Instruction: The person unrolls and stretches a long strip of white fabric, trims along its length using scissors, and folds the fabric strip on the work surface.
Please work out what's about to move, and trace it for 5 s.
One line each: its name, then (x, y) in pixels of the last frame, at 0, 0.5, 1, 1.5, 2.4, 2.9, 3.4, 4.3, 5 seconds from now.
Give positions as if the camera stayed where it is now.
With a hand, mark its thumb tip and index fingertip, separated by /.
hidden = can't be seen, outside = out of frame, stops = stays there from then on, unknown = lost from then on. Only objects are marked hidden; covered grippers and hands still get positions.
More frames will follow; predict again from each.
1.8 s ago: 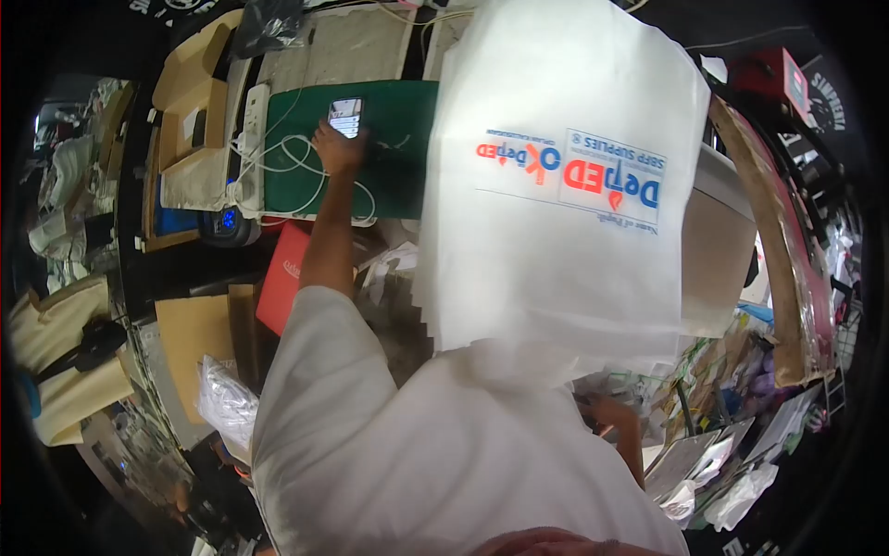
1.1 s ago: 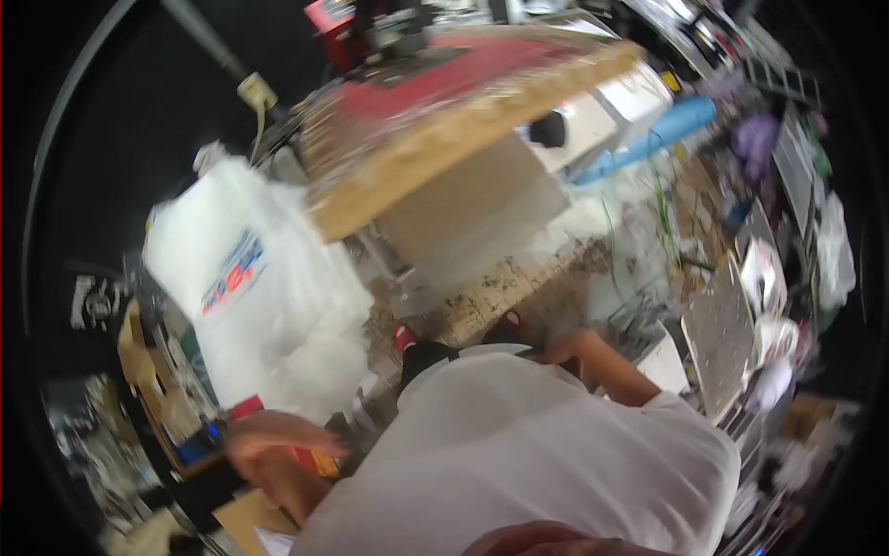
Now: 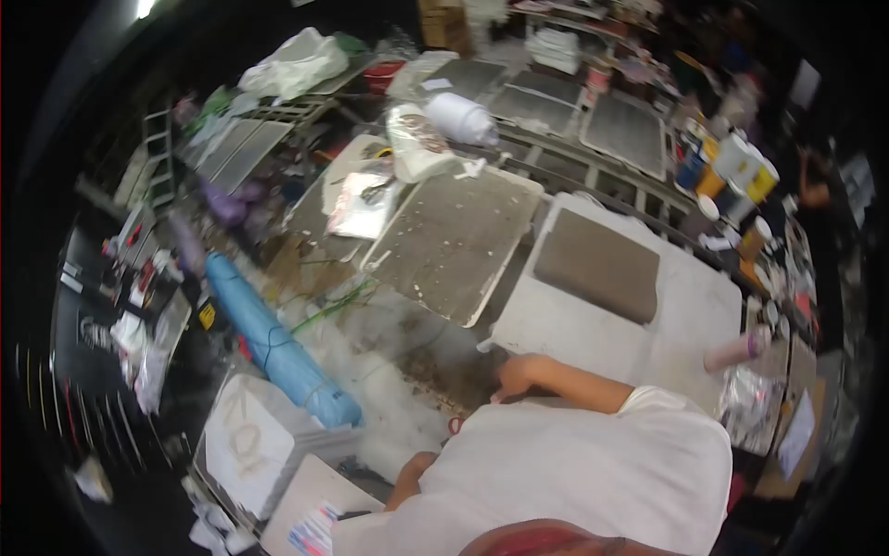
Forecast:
left hand: (435, 456)/(436, 452) (370, 407)/(371, 410) (361, 394)/(363, 395) (355, 339)/(356, 342) (360, 378)/(360, 380) (361, 369)/(361, 374) (360, 380)/(360, 388) (365, 396)/(368, 403) (362, 399)/(361, 404)
right hand: (495, 400)/(510, 386) (438, 321)/(439, 297) (425, 327)/(437, 293) (431, 319)/(439, 286) (434, 321)/(444, 290) (431, 320)/(440, 289) (433, 317)/(442, 289) (427, 323)/(440, 291) (431, 329)/(443, 304)

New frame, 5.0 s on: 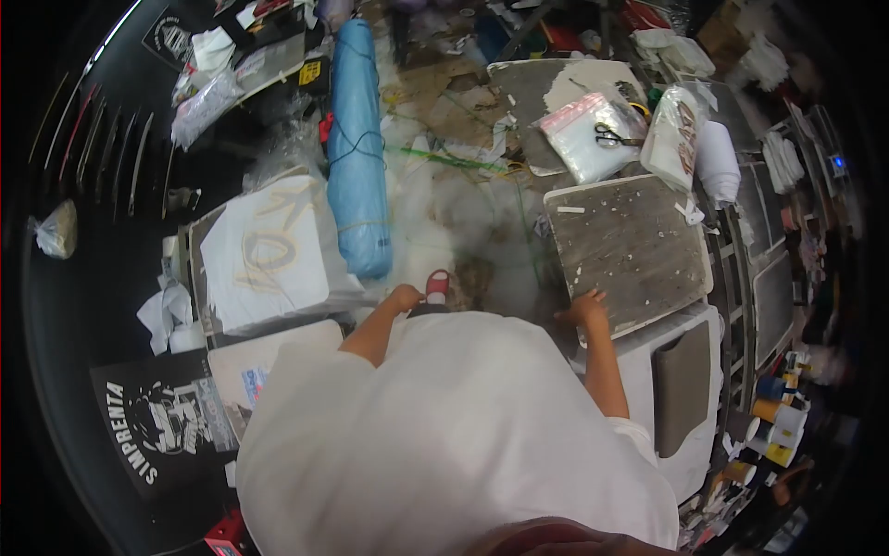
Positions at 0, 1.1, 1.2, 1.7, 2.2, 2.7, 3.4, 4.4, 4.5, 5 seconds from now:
left hand: (426, 300)/(419, 301) outside unknown
right hand: (556, 317)/(579, 301) (555, 314)/(577, 299) (555, 315)/(578, 299) (556, 317)/(582, 299) (578, 272)/(596, 255) (571, 217)/(586, 201) (576, 223)/(586, 210) stops

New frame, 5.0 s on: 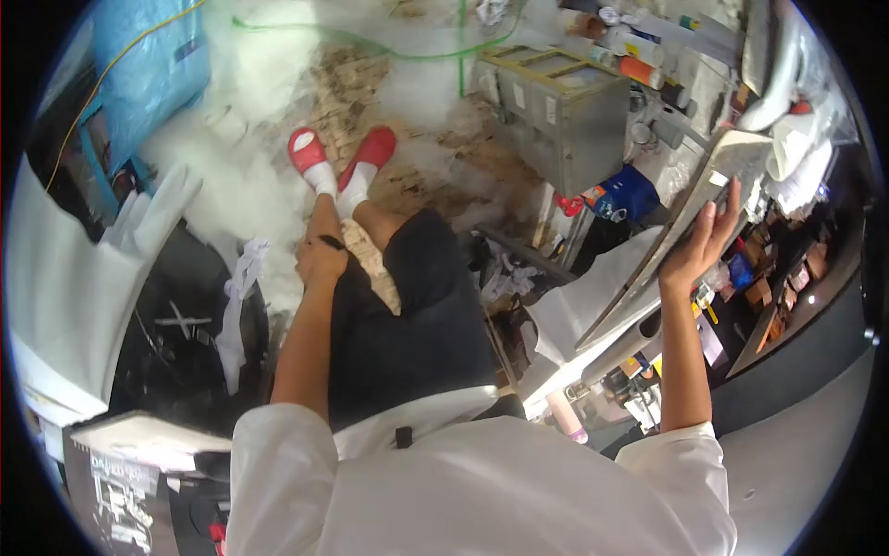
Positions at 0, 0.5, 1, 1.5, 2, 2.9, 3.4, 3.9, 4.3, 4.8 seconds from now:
long white fabric strip: (238, 296) (238, 296) (238, 296) (245, 296) (260, 299) (265, 255) (462, 290) (650, 361) (776, 332) (734, 373)
left hand: (343, 248)/(316, 238) (343, 250)/(313, 244) (297, 258)/(279, 268) (246, 365)/(247, 368) (274, 390)/(272, 393) (286, 285)/(281, 278) (558, 459)/(530, 458) unknown
right hand: (711, 204)/(732, 182) (711, 206)/(729, 177) (712, 205)/(728, 180) (712, 206)/(730, 179) (712, 203)/(732, 182) (710, 200)/(730, 180) (704, 285)/(735, 224) (646, 502)/(641, 488) (635, 448)/(637, 429) (644, 422)/(638, 413)

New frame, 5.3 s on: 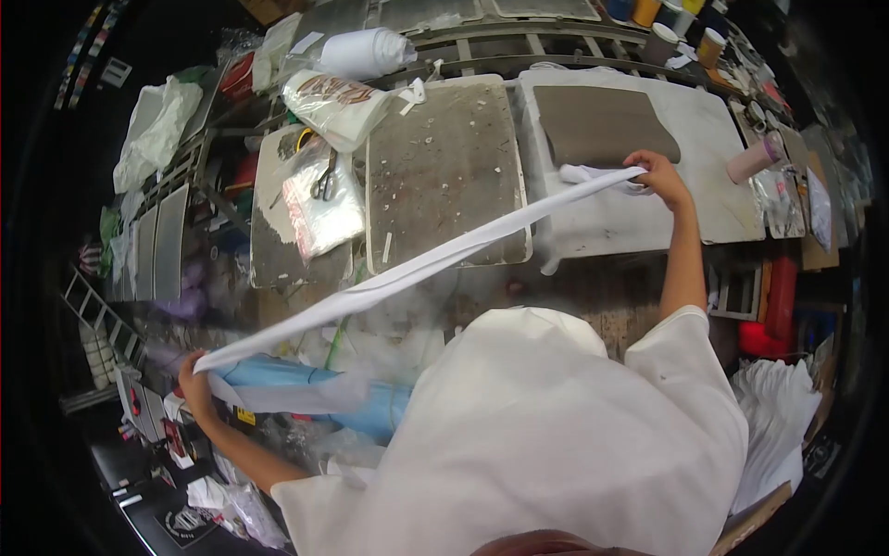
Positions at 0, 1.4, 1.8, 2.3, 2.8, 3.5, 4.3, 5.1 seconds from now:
long white fabric strip: (424, 267) (384, 206) (378, 226) (368, 248) (321, 237) (344, 251) (320, 283) (353, 300)
large metal scissors: (326, 177) (326, 177) (326, 177) (326, 177) (326, 177) (326, 178) (350, 150) (469, 214)
left hand: (203, 359)/(202, 352) (452, 232)/(488, 234) (322, 220)/(332, 214) (343, 239)/(346, 224) (277, 278)/(307, 252) (410, 313)/(424, 316) (364, 334)/(365, 323) (414, 327)/(408, 322)
right hand: (636, 179)/(628, 168) (501, 264)/(471, 237) (522, 248)/(513, 237) (496, 259)/(494, 245) (442, 220)/(434, 236) (323, 186)/(323, 184) (359, 176)/(352, 153) (464, 269)/(462, 245)

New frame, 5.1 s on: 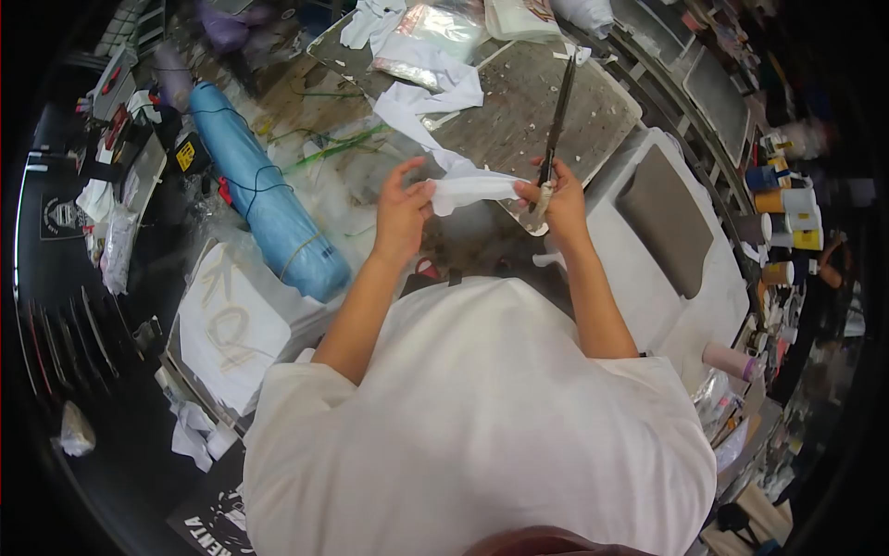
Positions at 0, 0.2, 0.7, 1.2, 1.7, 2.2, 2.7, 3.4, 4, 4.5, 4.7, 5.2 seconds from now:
long white fabric strip: (410, 114) (433, 117) (502, 108) (454, 116) (436, 116) (463, 134) (462, 148) (494, 170) (586, 241) (601, 250) (600, 255) (584, 233)
large metal scissors: (549, 156) (587, 147) (574, 232) (574, 230) (569, 238) (588, 253) (593, 260) (616, 254) (699, 263) (652, 280) (663, 278) (707, 287)
left hand: (432, 182)/(428, 175) (486, 157)/(486, 141) (520, 113)/(507, 97) (510, 172)/(513, 170) (509, 176)/(519, 170) (556, 232)/(565, 234) (533, 239)/(534, 240) (568, 262)/(572, 245) (643, 317)/(637, 306) (645, 326)/(639, 313) (624, 319)/(625, 308) (516, 158)/(518, 157)
right hand: (519, 181)/(531, 166) (567, 175)/(566, 162) (624, 246)/(549, 269) (610, 243)/(552, 256) (606, 249)/(554, 270) (628, 249)/(581, 286) (631, 256)/(584, 292) (617, 268)/(596, 279) (682, 290)/(685, 272) (644, 318)/(643, 296) (652, 319)/(649, 296) (694, 329)/(697, 296)

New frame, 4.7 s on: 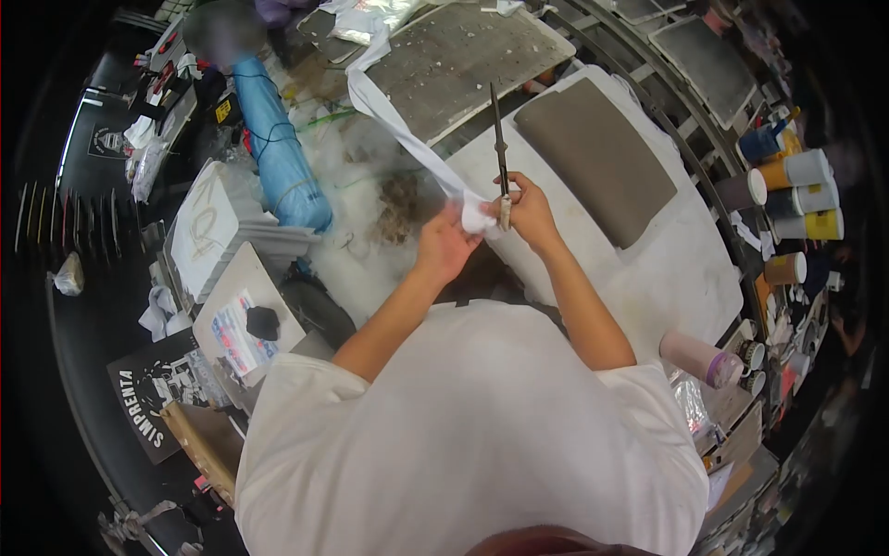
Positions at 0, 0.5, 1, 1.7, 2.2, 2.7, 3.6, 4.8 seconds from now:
long white fabric strip: (389, 118) (395, 111) (463, 83) (500, 130) (505, 132) (505, 117) (506, 139) (509, 158)
large metal scissors: (501, 160) (543, 152) (540, 168) (560, 217) (560, 230) (562, 211) (576, 238) (590, 289)
left hand: (449, 205)/(471, 205) (376, 74)/(390, 77) (495, 193)/(519, 213) (515, 240)/(514, 239) (512, 243)/(511, 240) (516, 253)/(514, 244) (516, 257)/(504, 257) (510, 251)/(509, 254)
right hand: (483, 206)/(494, 188) (523, 208)/(539, 172) (518, 206)/(532, 190) (545, 244)/(561, 233) (547, 260)/(562, 250) (553, 241)/(572, 223) (571, 272)/(586, 254) (621, 299)/(583, 311)

